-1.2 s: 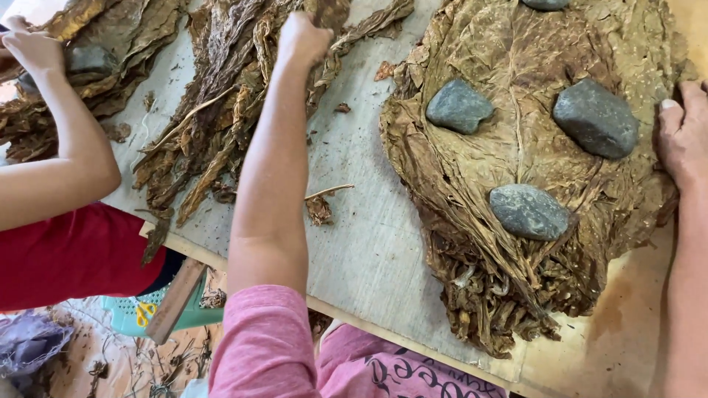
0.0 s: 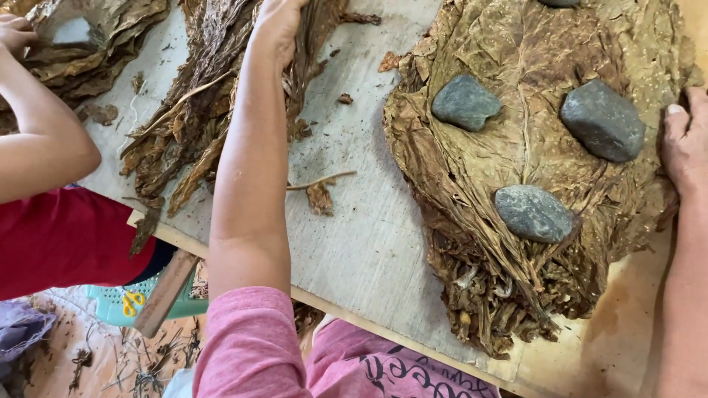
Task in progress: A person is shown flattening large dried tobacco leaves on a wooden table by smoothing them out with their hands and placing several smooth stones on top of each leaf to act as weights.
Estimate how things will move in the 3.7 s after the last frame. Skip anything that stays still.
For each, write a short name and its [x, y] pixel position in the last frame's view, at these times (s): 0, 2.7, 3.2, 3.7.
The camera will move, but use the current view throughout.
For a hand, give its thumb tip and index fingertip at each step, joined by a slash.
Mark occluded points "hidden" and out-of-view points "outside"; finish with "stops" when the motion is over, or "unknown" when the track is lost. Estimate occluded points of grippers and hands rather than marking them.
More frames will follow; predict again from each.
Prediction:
left hand: outside/[311, 7] [262, 65]/[252, 58] [259, 30]/[264, 39] [316, 22]/[290, 29]
right hand: [678, 107]/[678, 89] [683, 112]/[680, 132] [673, 104]/[670, 118] [670, 103]/[673, 83]

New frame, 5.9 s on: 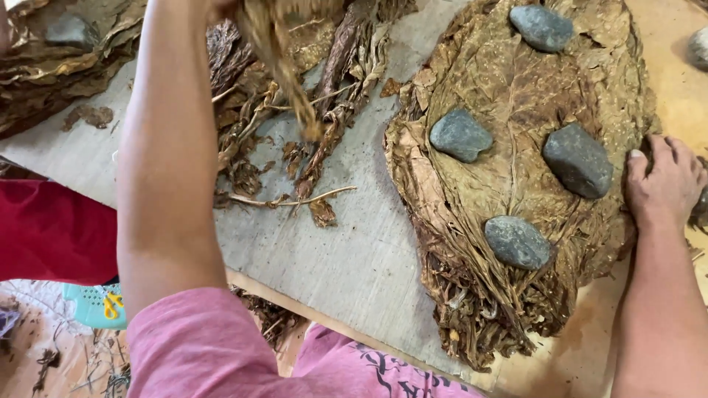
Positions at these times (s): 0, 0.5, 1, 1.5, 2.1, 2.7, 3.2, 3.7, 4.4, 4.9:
large tan tobacco leaf: [277, 50] [343, 65] [343, 65] [364, 24] [272, 66] [362, 54] [393, 42] [362, 75] [396, 22] [445, 19]
left hand: [258, 13]/[260, 26] [325, 39]/[318, 41] [315, 6]/[318, 9] [364, 60]/[359, 34] outside/[262, 11] outside outside outside unknown
right hand: [643, 153]/[654, 137] [643, 150]/[655, 135] [639, 151]/[653, 137] [644, 149]/[656, 137] [699, 126]/[686, 128] outside outside [402, 31]/[411, 52] outside unknown

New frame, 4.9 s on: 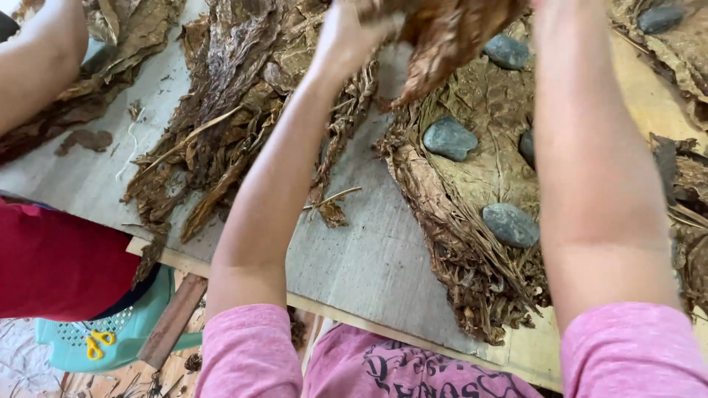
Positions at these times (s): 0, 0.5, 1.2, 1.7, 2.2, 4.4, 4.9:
large tan tobacco leaf: [448, 33] [533, 56] [462, 121] [458, 132] [488, 183] hidden [490, 27]
left hand: [408, 50]/[406, 67] [343, 47]/[343, 23] [458, 94]/[433, 86] [416, 47]/[405, 51] [447, 78]/[424, 86] unknown

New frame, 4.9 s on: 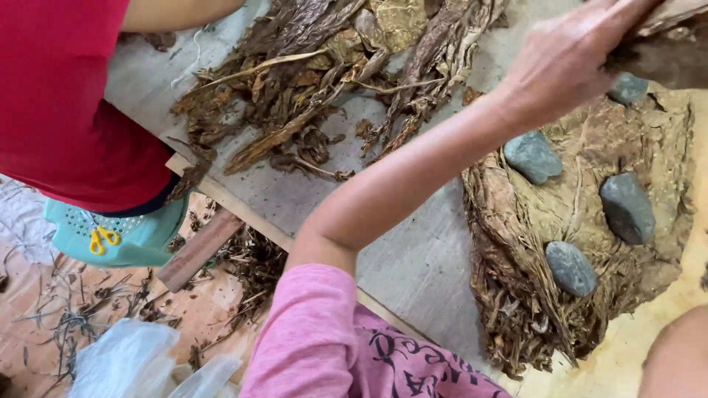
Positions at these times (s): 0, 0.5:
large tan tobacco leaf: [669, 44] [461, 28]
left hand: [621, 48]/outside [410, 110]/[388, 63]

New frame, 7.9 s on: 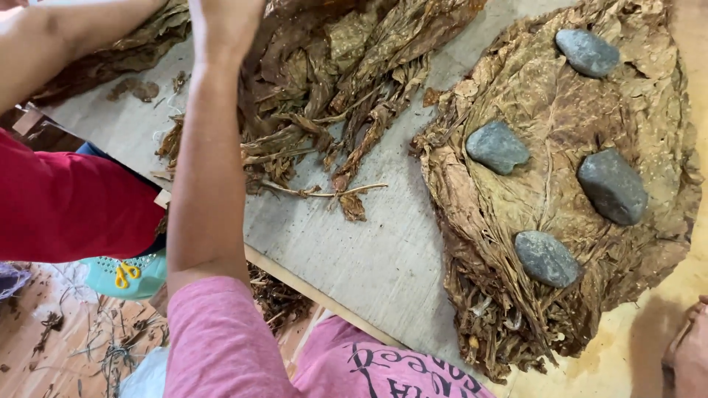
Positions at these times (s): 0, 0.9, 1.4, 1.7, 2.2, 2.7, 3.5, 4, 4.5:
long dark brown tobacco leaf: hidden [358, 77] [348, 91] [341, 63] [401, 25] [285, 32] [627, 78] [591, 43] [626, 27]
left hand: [304, 25]/[289, 3] [362, 85]/[357, 79] [380, 56]/[376, 45] [358, 76]/[355, 58] [316, 84]/[320, 81] [271, 47]/[285, 40] [593, 65]/[633, 18] outside [553, 48]/[557, 32]

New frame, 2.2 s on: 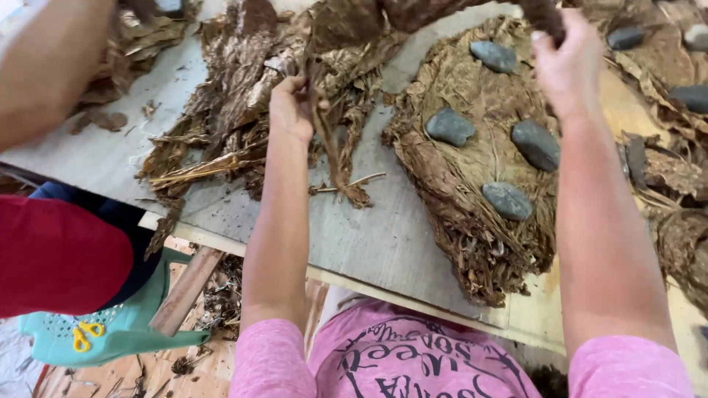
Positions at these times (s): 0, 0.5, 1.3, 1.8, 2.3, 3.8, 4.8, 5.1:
long dark brown tobacco leaf: [387, 13] [298, 25] [541, 16] outside outside [622, 155] stops
reddish-brown tobacco leaf piece: hidden hidden hidden hidden hidden [546, 69] [533, 78] [495, 86]
left hand: [304, 83]/[307, 81] [262, 55]/[276, 48] [514, 31]/[529, 2] outside [487, 24]/[485, 17] [371, 120]/[377, 131] [342, 86]/[324, 85] [338, 97]/[346, 89]
right hand: [542, 39]/[542, 32] outside outside unknown

